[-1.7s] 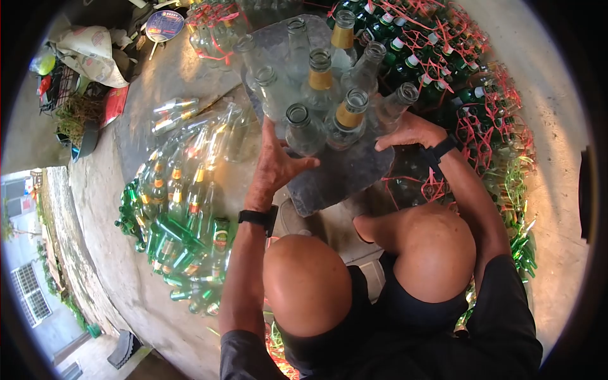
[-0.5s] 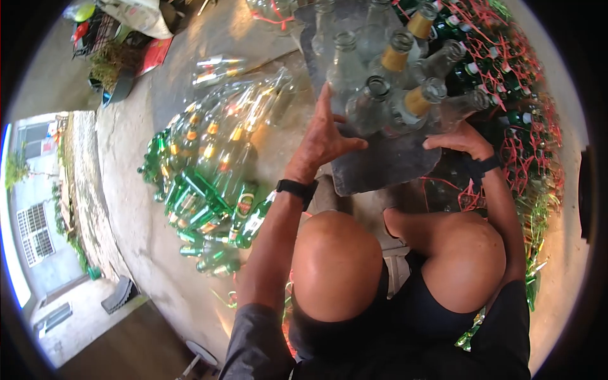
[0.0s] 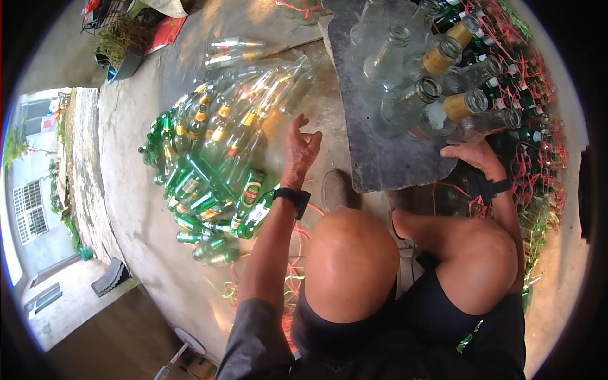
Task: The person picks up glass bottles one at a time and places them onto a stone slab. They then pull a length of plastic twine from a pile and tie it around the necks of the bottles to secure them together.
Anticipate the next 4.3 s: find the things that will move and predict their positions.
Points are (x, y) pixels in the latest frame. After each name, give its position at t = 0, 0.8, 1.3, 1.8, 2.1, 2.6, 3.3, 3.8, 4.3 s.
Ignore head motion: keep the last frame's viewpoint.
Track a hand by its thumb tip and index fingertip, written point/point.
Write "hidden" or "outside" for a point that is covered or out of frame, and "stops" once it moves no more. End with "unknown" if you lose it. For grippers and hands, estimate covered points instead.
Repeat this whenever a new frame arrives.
clear glass bottle: (300, 90) (300, 90) (313, 96) (309, 117) (314, 114) (288, 130) (284, 143) stops
left hand: (321, 134)/(302, 114) (300, 119)/(287, 107) (307, 132)/(295, 117) (311, 155)/(294, 139) (322, 133)/(304, 124) (305, 141)/(281, 129) (298, 151)/(277, 141) (278, 203)/(273, 198) (299, 246)/(294, 236)
right hand: (445, 153)/(446, 122) (448, 167)/(455, 153) (448, 171)/(456, 151) (450, 171)/(458, 152) (450, 171)/(459, 152) (450, 167)/(460, 150) (453, 169)/(459, 144) (469, 185)/(474, 160) (486, 193)/(488, 172)

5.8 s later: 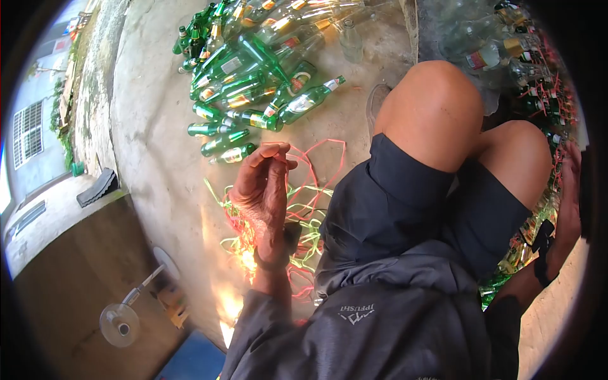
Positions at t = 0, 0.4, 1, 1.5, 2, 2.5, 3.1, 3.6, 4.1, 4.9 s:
length of red plastic twine: (296, 157) (289, 224) (332, 200) (372, 145) (428, 188) (440, 226) (448, 229) (450, 181) (367, 227) (445, 200)
left hand: (278, 157)/(274, 145) (302, 243)/(294, 224) (323, 250)/(314, 212) (305, 241)/(309, 234) (298, 238)/(300, 235) (301, 236)/(299, 232) (298, 228)/(299, 228) (296, 230)/(304, 233) (322, 242)/(319, 240) (308, 226)/(304, 225)
right hand: (567, 165)/(570, 144) (399, 278)/(387, 242) (355, 241)/(337, 244) (486, 207)/(420, 192) unknown

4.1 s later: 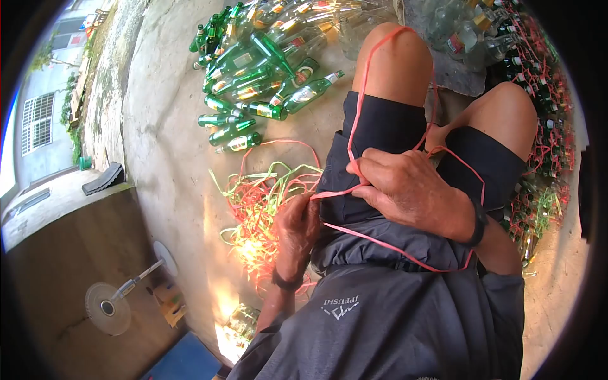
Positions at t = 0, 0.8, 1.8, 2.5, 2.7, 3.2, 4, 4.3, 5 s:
length of red plastic twine: (359, 176) (427, 140) (373, 161) (437, 122) (439, 85) (350, 152) (484, 101) (559, 135) hidden
left hand: (316, 195)/(314, 195) (305, 191)/(301, 191) (328, 186)/(325, 182) (310, 188)/(306, 187) (315, 186)/(311, 185) (330, 185)/(329, 179) (317, 185)/(313, 182) (314, 181)/(317, 182) (351, 167)/(351, 170)

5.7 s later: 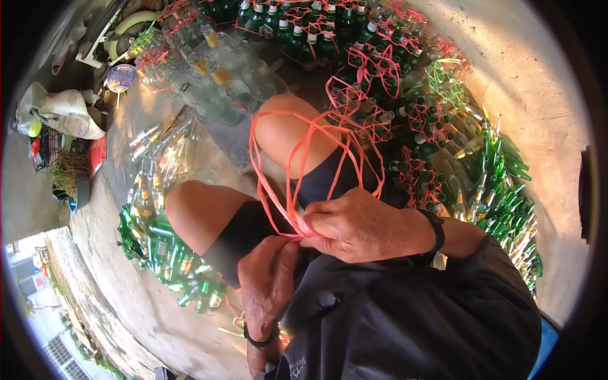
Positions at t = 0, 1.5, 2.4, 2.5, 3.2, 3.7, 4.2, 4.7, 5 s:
length of red plastic twine: (299, 214) (299, 198) (316, 119) (313, 117) (310, 109) (376, 50) (382, 84) (381, 92) (236, 168)
left hand: (289, 241)/(290, 239) (290, 237)/(288, 233) (188, 271)/(204, 280) (179, 267)/(194, 275) (142, 273)/(152, 284) (140, 268)/(153, 271) (142, 264)/(152, 266) (127, 252)/(146, 251) (136, 253)/(184, 238)
right hand: (309, 246)/(317, 231) (308, 230)/(308, 218) (422, 18)/(420, 14) (423, 22)/(422, 17) (438, 32)/(439, 27) (446, 28)/(442, 16) (418, 75)/(418, 67) (399, 79)/(389, 57) (292, 159)/(259, 97)

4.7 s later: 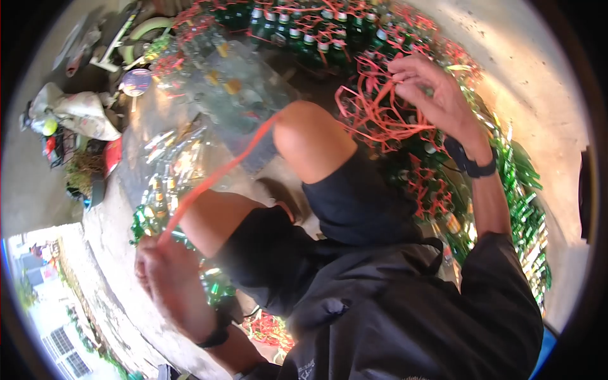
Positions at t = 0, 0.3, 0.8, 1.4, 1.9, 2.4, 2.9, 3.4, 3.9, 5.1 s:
length of red plastic twine: (378, 106) (235, 183) (242, 155) (194, 146) (154, 106) (179, 42) (216, 54) (202, 113) (213, 119) (221, 127)
left hand: (141, 250)/(158, 250) (150, 250)/(191, 240) (110, 242)/(138, 248) (114, 219)/(123, 218) (111, 217)/(119, 213) (137, 111)/(144, 109) (182, 111)/(187, 112) (204, 123)/(209, 128) (220, 131)/(224, 136) (229, 136)/(234, 139)
right hand: (401, 90)/(392, 69) (291, 172)/(260, 116) (369, 112)/(372, 118) (350, 75)/(362, 82) (300, 48)/(307, 60) (248, 15)/(253, 23) (248, 42)/(255, 47) (266, 63)/(270, 66) (261, 70)/(266, 73) (283, 106)/(279, 93)

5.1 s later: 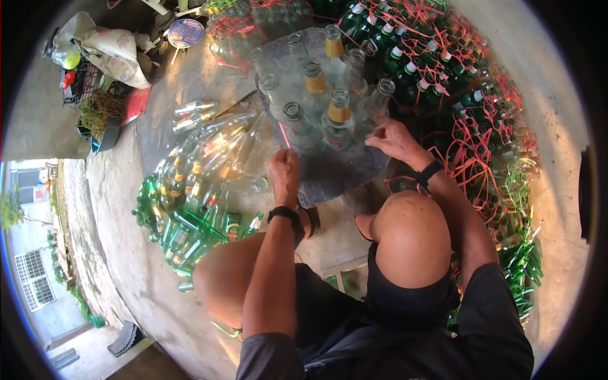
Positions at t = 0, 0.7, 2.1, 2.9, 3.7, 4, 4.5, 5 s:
length of red plastic twine: (285, 136) (293, 149) (365, 169) (373, 144) (348, 146) (350, 146) (367, 140) (366, 140)
left hand: (291, 149)/(295, 154) (296, 153)/(300, 157) (347, 162)/(354, 165) (371, 140)/(378, 144) (376, 138)/(375, 134) (375, 138)/(378, 137) (375, 138)/(378, 140) (373, 135)/(375, 141)
right hand: (369, 143)/(369, 124) (362, 135)/(366, 119) (386, 155)/(391, 160) (391, 173)/(391, 178) (391, 137)/(390, 140) (384, 132)/(382, 137) (382, 125)/(380, 133) (379, 130)/(378, 134)

